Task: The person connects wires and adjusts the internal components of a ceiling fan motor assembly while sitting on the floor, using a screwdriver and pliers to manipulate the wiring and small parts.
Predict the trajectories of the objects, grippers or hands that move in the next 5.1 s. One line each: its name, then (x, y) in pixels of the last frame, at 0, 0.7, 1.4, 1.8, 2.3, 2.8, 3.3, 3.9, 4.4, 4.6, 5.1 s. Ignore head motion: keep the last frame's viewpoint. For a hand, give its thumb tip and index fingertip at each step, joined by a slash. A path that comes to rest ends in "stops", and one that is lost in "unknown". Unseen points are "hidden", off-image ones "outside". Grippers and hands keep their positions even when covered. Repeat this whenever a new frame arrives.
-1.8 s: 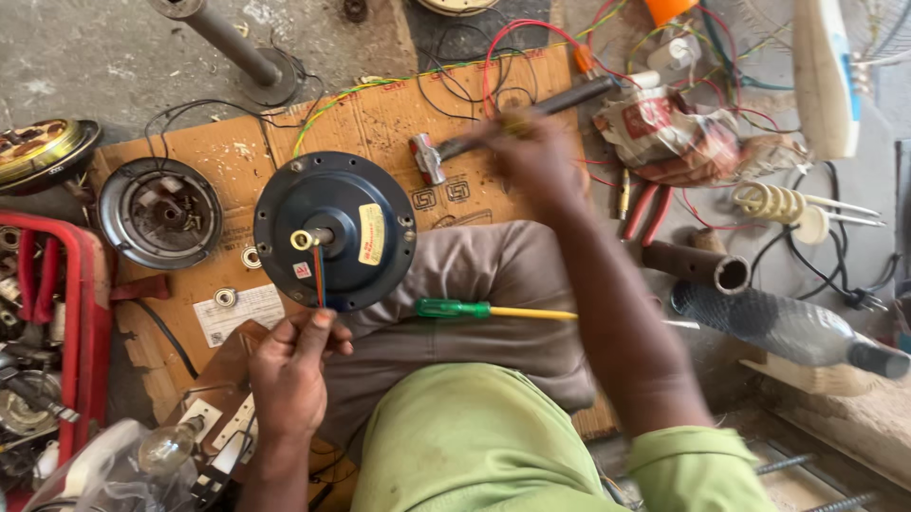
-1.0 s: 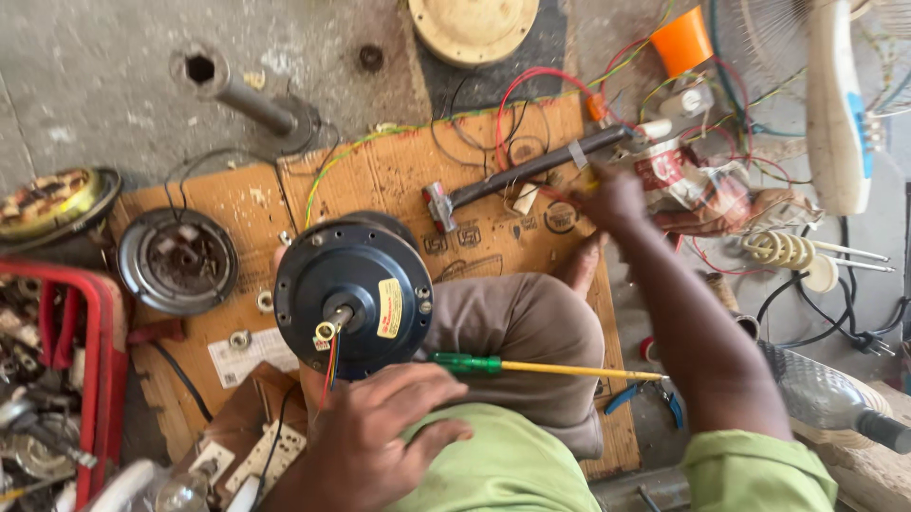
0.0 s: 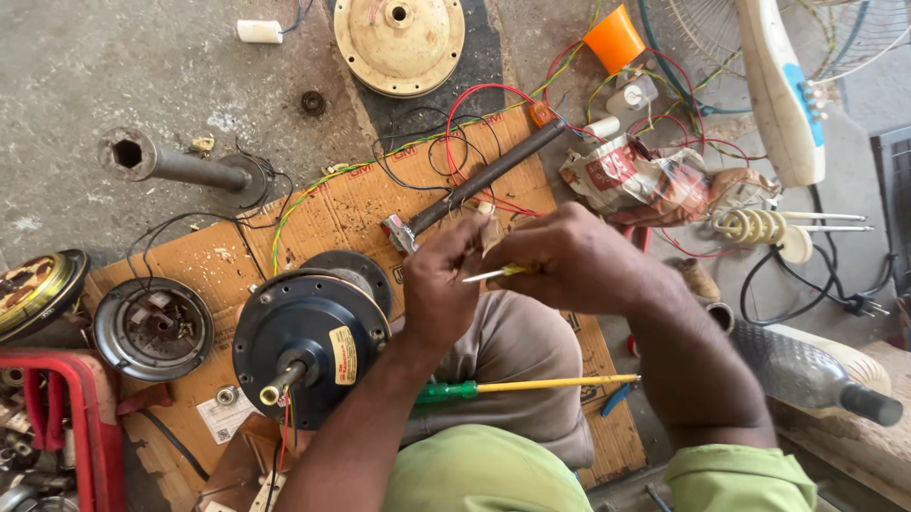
small yellow screwdriver: (507, 270) (528, 170) (551, 279) (476, 383) (454, 387) (429, 384) (636, 328) hidden hidden hidden (403, 404)
beige plastic capacitor holder with black wires: (481, 225) (469, 344) (397, 395) (368, 402) (375, 404) (361, 407) (638, 219) hidden hidden hidden (352, 425)
dark blue ceiling fan motor: (310, 350) (310, 350) (310, 350) (310, 350) (310, 350) (310, 350) (303, 378) (303, 371) (300, 373) (301, 374) (304, 380)
left hand: (481, 244)/(484, 214) (474, 351)/(454, 332) (427, 416)/(404, 386) (370, 413)/(385, 399) (370, 415)/(382, 407) (368, 443)/(365, 419) (269, 439)/(259, 415) (296, 414)/(277, 397) (300, 407)/(279, 387) (299, 401)/(279, 384) (302, 404)/(298, 376)
right hand: (499, 282)/(494, 263) (519, 185)/(526, 183) (509, 309)/(502, 292) (422, 426)/(416, 408) (406, 420)/(405, 399) (387, 414)/(379, 402) (636, 251)/(635, 193) (501, 218)/(500, 183) (470, 253)/(466, 210) (512, 368)/(488, 300) (375, 422)/(351, 399)

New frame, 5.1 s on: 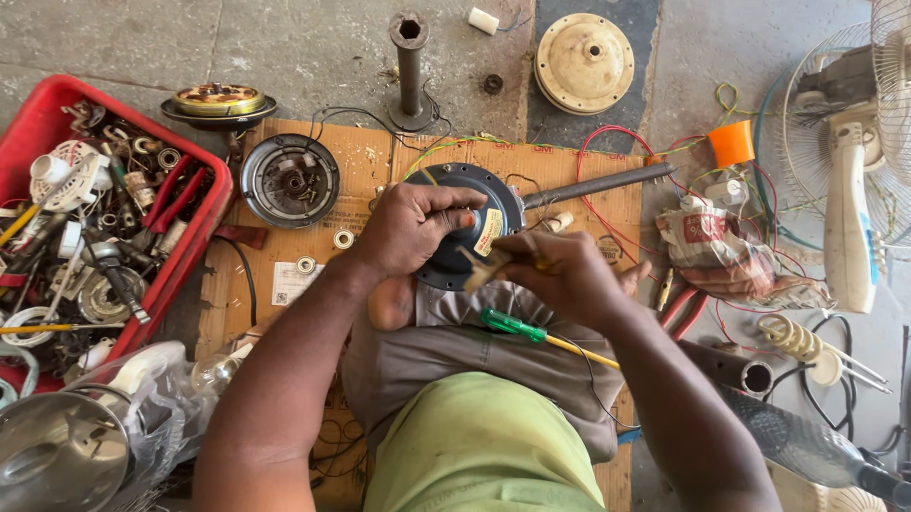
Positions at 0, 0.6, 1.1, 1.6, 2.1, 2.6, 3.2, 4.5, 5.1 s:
small yellow screwdriver: (538, 262) (513, 234) (530, 248) (535, 306) (537, 243) (541, 222) (507, 262) (505, 262) (510, 254)
beige plastic capacitor holder with black wires: (487, 266) (470, 230) (468, 236) (465, 236) (474, 229) (473, 215) stops
left hand: (473, 221)/(480, 201) (463, 221)/(459, 195) (475, 268)/(460, 232) (460, 255)/(466, 238) (466, 234)/(447, 210) (470, 222)/(454, 202) (472, 226)/(463, 200) (475, 226)/(458, 211) (479, 228)/(461, 215)
right hand: (506, 271)/(499, 243) (481, 240)/(484, 206) (485, 243)/(490, 220) (508, 270)/(496, 253) (498, 234)/(495, 220) (499, 217)/(497, 202) (514, 283)/(515, 262) (518, 267)/(511, 263) (527, 244)/(516, 257)

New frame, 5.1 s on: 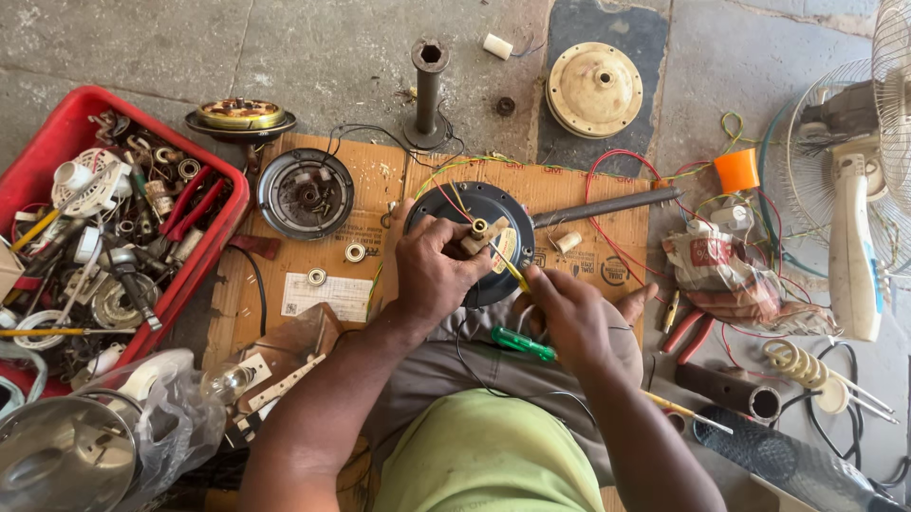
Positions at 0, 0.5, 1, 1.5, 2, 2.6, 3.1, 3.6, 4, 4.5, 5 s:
right hand: (534, 266)/(523, 278) (540, 291)/(540, 278) (529, 295)/(531, 278) (532, 282)/(518, 281) (525, 293)/(530, 274) (532, 288)/(529, 280) (538, 279)/(530, 277) (527, 290)/(523, 284) (525, 288)/(526, 276) (530, 276)/(519, 282) (521, 285)/(522, 271)

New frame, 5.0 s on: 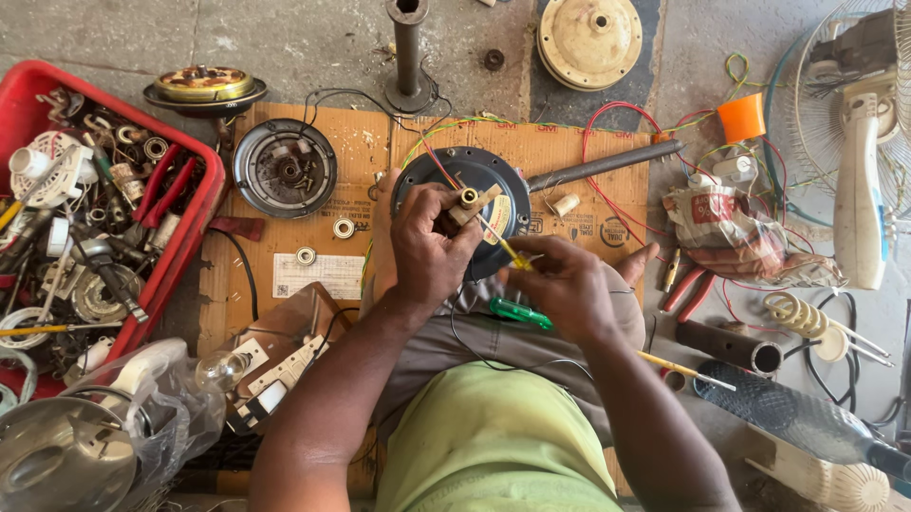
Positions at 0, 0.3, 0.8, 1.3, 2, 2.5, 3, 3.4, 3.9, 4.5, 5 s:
small yellow screwdriver: (514, 256) (509, 252) (516, 252) (512, 248) (506, 247) (493, 240) (490, 244) (489, 237) (492, 238) (492, 234) (701, 221)
left hand: (472, 215)/(460, 198) (474, 215)/(464, 202) (474, 214)/(464, 198) (473, 212)/(459, 204) (478, 219)/(468, 171) (476, 208)/(470, 186) (468, 206)/(470, 183) (475, 206)/(472, 191) (481, 199)/(478, 180) (483, 197)/(481, 175) (470, 223)/(464, 188)
right hand: (515, 258)/(516, 242) (516, 265)/(511, 253) (515, 260)/(522, 237) (509, 265)/(517, 238) (512, 262)/(508, 245) (499, 256)/(497, 236) (495, 254)/(489, 232) (495, 256)/(494, 237) (499, 252)/(495, 231) (508, 243)/(495, 248) (700, 197)/(704, 204)

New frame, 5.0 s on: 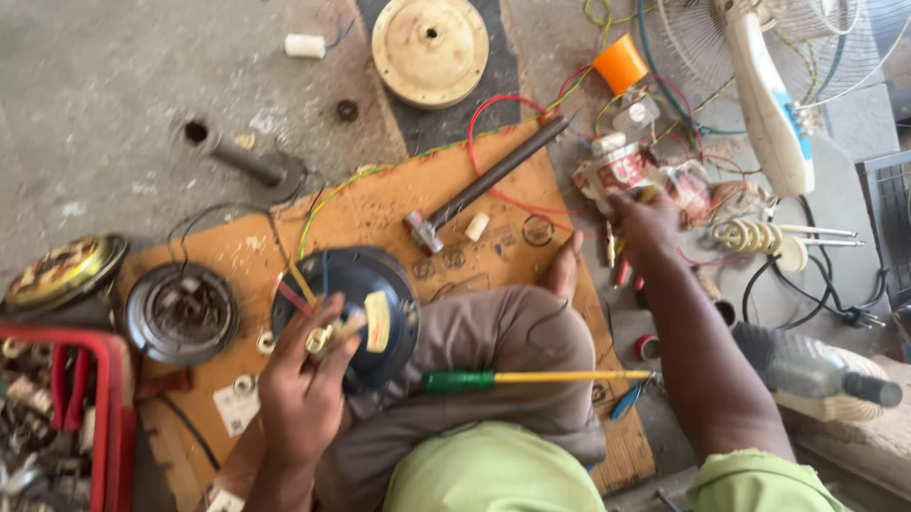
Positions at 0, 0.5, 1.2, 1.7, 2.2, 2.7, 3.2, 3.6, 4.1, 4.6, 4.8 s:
small yellow screwdriver: (621, 213) (670, 161) (643, 144) (662, 156) (592, 187) (468, 198) (405, 208) (390, 207) (402, 213) (412, 239) (415, 234)
beige plastic capacitor holder with black wires: (339, 333) (317, 355) (326, 335) (335, 325) (356, 256) (300, 324) (302, 328) (308, 326) (317, 330) (304, 336) (308, 341)
white capacitor with blue leads: (609, 144) (609, 144) (610, 152) (634, 141) (573, 170) (421, 225) (363, 255) (354, 270) (356, 280) (348, 280) (358, 285)
left hand: (352, 342)/(334, 307) (315, 376)/(303, 352) (326, 354)/(317, 328) (329, 346)/(321, 318) (369, 292)/(354, 265) (359, 307)/(320, 291) (366, 311)/(332, 299) stops
right hand: (611, 190)/(618, 195) (654, 138)/(658, 131) (620, 148)/(623, 141) (634, 148)/(643, 139) (605, 145)/(582, 154) (441, 186)/(446, 187) (370, 206)/(384, 206) (338, 234)/(380, 231) (359, 235)/(386, 225) (375, 232)/(390, 239) (376, 241)/(390, 240)

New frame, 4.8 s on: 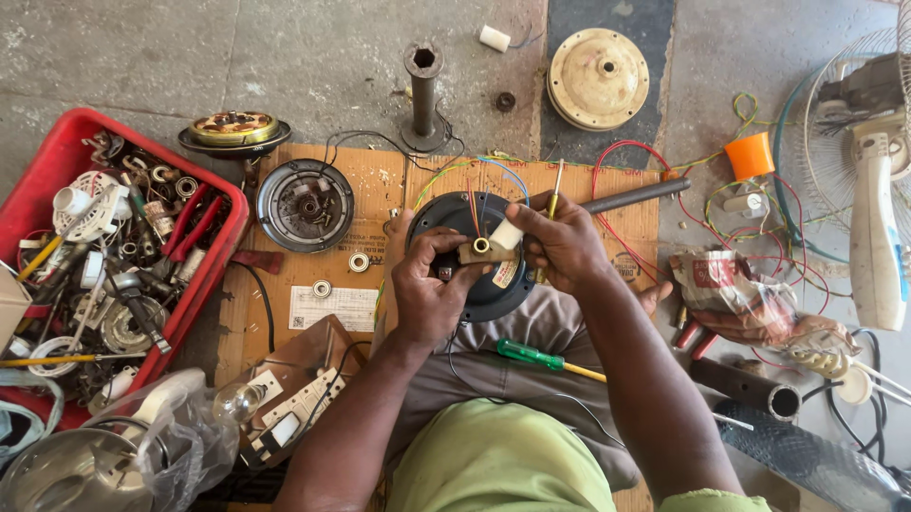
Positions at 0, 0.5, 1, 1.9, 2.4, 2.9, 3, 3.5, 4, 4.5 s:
small yellow screwdriver: (551, 213) (533, 217) (534, 225) (545, 248) (501, 261) (513, 239) (515, 235) (530, 303) (508, 344) (547, 319)
beige plastic capacitor holder with black wires: (485, 253) (482, 256) (485, 252) (485, 232) (467, 229) stops
white capacitor with blue leads: (508, 233) (498, 240) (500, 246) (473, 224) (462, 236) stops
left hand: (487, 265)/(465, 240) (483, 269)/(465, 241) (478, 265)/(469, 239) (410, 304)/(406, 291) (436, 252)/(450, 217) (462, 239)/(460, 227) (460, 244)/(460, 231) (449, 264)/(448, 250) (459, 283)/(474, 277) (483, 319)/(484, 307)
right hand: (516, 208)/(524, 213) (502, 221)/(493, 229) (506, 222)/(492, 222) (504, 267)/(510, 237) (454, 264)/(457, 249) (467, 242)/(476, 230) (465, 236)/(477, 231) (523, 241)/(519, 267) (478, 295)/(470, 292) (511, 304)/(511, 295)

